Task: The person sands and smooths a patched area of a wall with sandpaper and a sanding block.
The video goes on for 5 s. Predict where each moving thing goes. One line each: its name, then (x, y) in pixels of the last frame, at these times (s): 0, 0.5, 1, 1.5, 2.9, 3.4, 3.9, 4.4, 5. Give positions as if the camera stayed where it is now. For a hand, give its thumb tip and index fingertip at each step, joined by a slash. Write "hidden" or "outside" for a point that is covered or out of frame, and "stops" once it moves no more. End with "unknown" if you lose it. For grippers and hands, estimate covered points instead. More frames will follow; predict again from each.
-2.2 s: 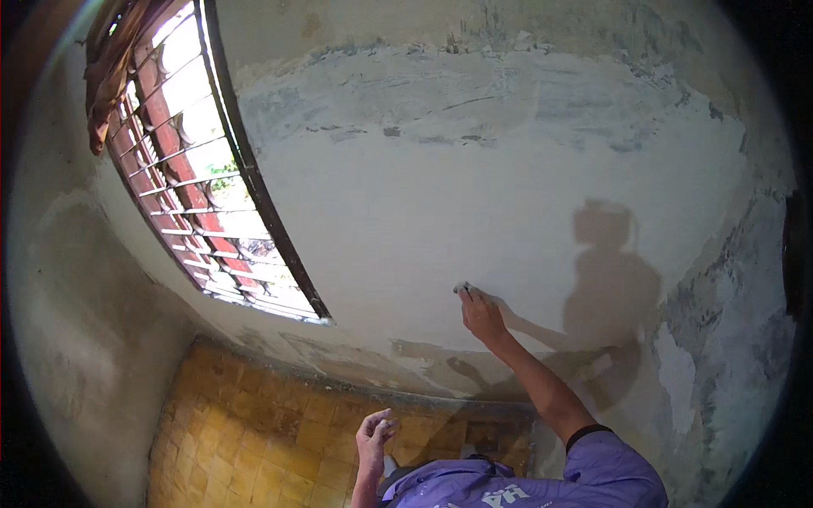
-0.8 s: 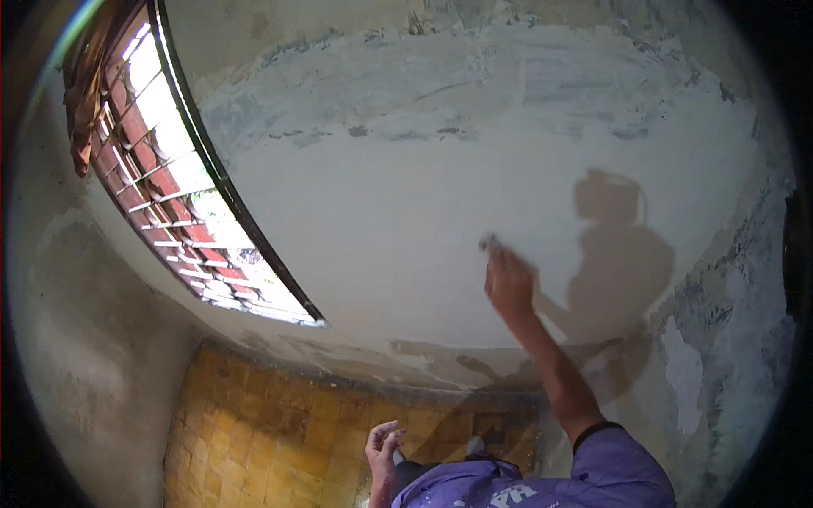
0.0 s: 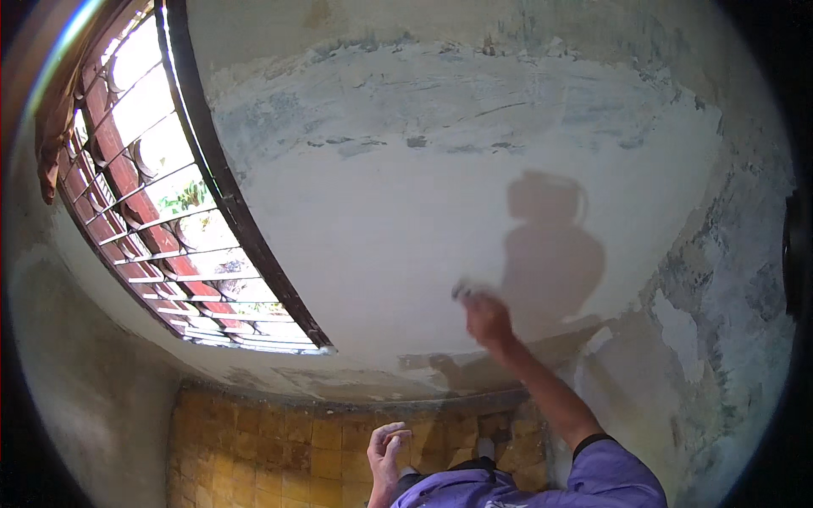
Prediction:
folded dusty sandpaper: (464, 292) (448, 296) (418, 353) (456, 404) (520, 278) (548, 244) (572, 252) (534, 408) (512, 452)
left hand: (398, 437)/(397, 427) (375, 434)/(377, 425) (386, 413)/(384, 396) (451, 411)/(453, 397) (519, 299)/(526, 281) (538, 265)/(552, 248) (566, 268)/(579, 255) (516, 419)/(528, 408) (512, 462)/(514, 452)
right hand: (471, 313)/(464, 298) (452, 317)/(441, 301) (429, 357)/(421, 344) (462, 404)/(461, 398) (539, 386)/(538, 381) (551, 386)/(549, 381) (556, 396)/(556, 392) (554, 418)/(556, 405) (506, 459)/(503, 449)

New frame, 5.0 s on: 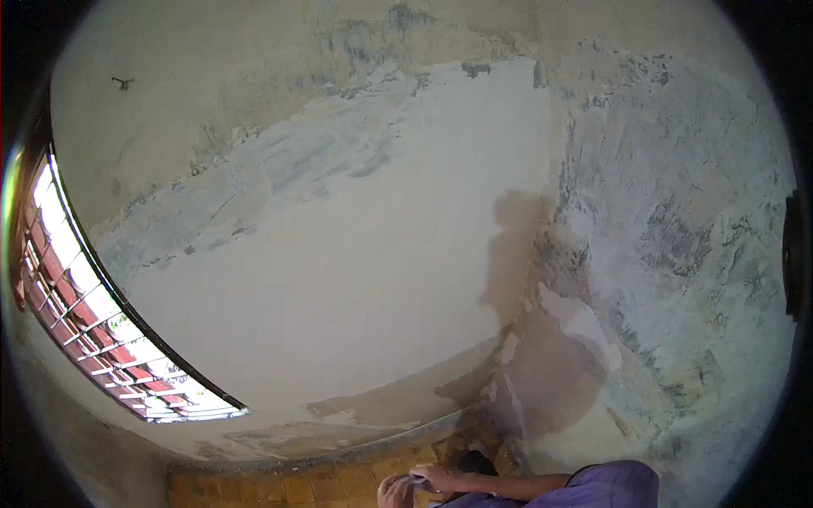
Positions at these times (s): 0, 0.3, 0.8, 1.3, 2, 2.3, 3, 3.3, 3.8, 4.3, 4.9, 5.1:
folded dusty sandpaper: (415, 479) (420, 348) (481, 109) (446, 74) (478, 86) (462, 147) (532, 69) (450, 94) (468, 74) (409, 89) (372, 153) (440, 64)
left hand: (413, 488)/(410, 478) (369, 486)/(354, 478) (404, 451)/(399, 445) (400, 450)/(396, 444) (399, 462)/(398, 455) (387, 469)/(387, 467) (377, 470)/(376, 467) (365, 469)/(362, 465) (375, 451)/(372, 450) (375, 466)/(368, 465) (363, 474)/(360, 470) (365, 471)/(360, 465)
right hand: (416, 485)/(411, 476) (436, 372)/(429, 363) (483, 135)/(482, 117) (447, 99)/(448, 86) (486, 111)/(482, 110) (484, 177)/(475, 165) (526, 92)/(533, 70) (469, 122)/(446, 97) (462, 106)/(459, 71) (414, 126)/(408, 90) (403, 181)/(377, 158) (458, 93)/(437, 60)

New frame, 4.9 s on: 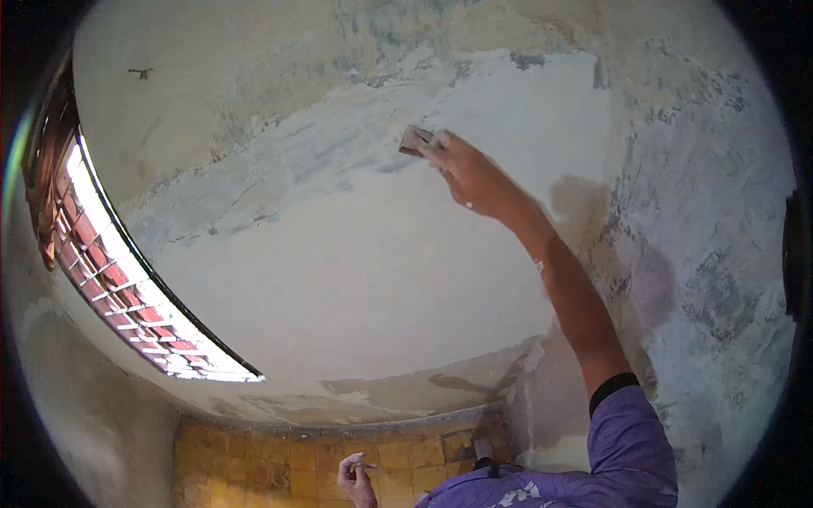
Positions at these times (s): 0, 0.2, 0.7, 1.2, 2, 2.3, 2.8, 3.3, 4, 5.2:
folded dusty sandpaper: (417, 141) (499, 48) (442, 340) (450, 399) (556, 94) (491, 128) (538, 90) (536, 68) (520, 120) (608, 129)
left hand: (361, 461)/(360, 456) (364, 458)/(361, 452) (399, 416)/(388, 396) (439, 404)/(435, 393) (391, 444)/(379, 431) (369, 461)/(357, 451) (373, 456)/(369, 446) (391, 451)/(387, 442) (401, 442)/(394, 432) (388, 450)/(387, 442)
right hand: (449, 175)/(423, 147) (519, 83)/(496, 43) (450, 338)/(434, 323) (465, 397)/(459, 390) (557, 118)/(547, 98) (498, 159)/(489, 155) (539, 85)/(532, 60) (544, 75)/(539, 60) (542, 143)/(532, 129) (603, 154)/(601, 130)

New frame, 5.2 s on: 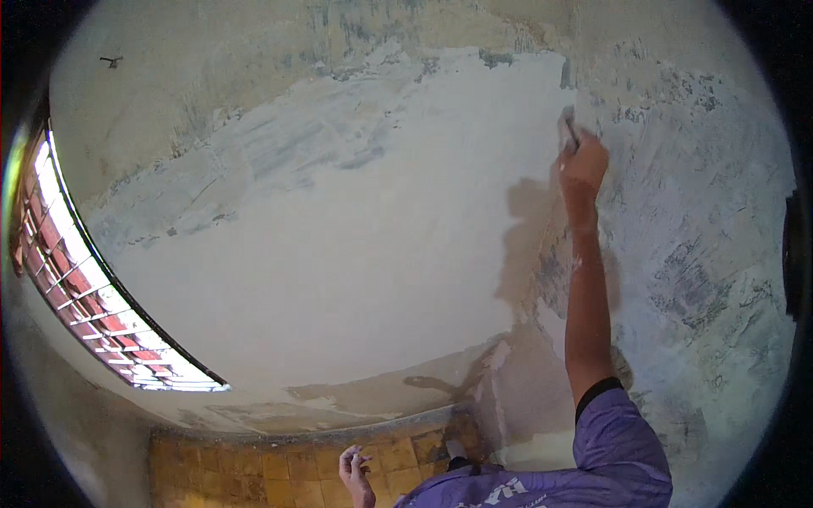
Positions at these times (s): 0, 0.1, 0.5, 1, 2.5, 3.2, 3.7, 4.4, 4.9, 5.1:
folded dusty sandpaper: (568, 128) (566, 123) (550, 142) (553, 88) (470, 81) (344, 247) (385, 440) (426, 401) (535, 226) (506, 284)
left hand: (357, 455)/(355, 448) (355, 456)/(354, 450) (353, 459)/(352, 453) (349, 460)/(347, 454) (333, 466)/(334, 456) (334, 473)/(316, 469) (387, 450)/(385, 437) (424, 410)/(413, 401) (383, 449)/(375, 439) (384, 453)/(377, 444)
right hand: (562, 152)/(560, 129) (565, 144)/(569, 124) (548, 166)/(551, 150) (557, 114)/(560, 90) (480, 97)/(468, 69) (362, 254)/(338, 251) (390, 440)/(379, 432) (432, 396)/(431, 386) (527, 247)/(528, 229) (507, 299)/(506, 281)

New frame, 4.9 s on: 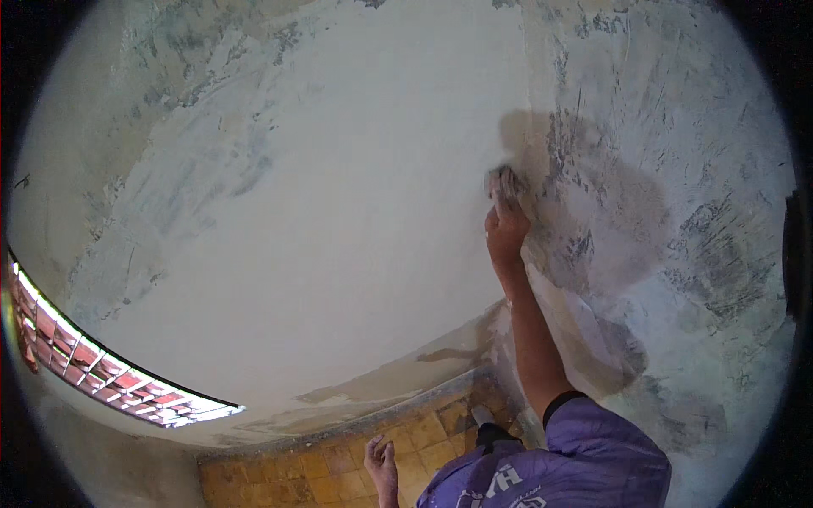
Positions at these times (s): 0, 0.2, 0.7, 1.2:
folded dusty sandpaper: (503, 183) (484, 254) (468, 264) (455, 238)
right hand: (499, 209)/(495, 188) (489, 271)/(482, 252) (467, 282)/(461, 260) (459, 265)/(445, 241)

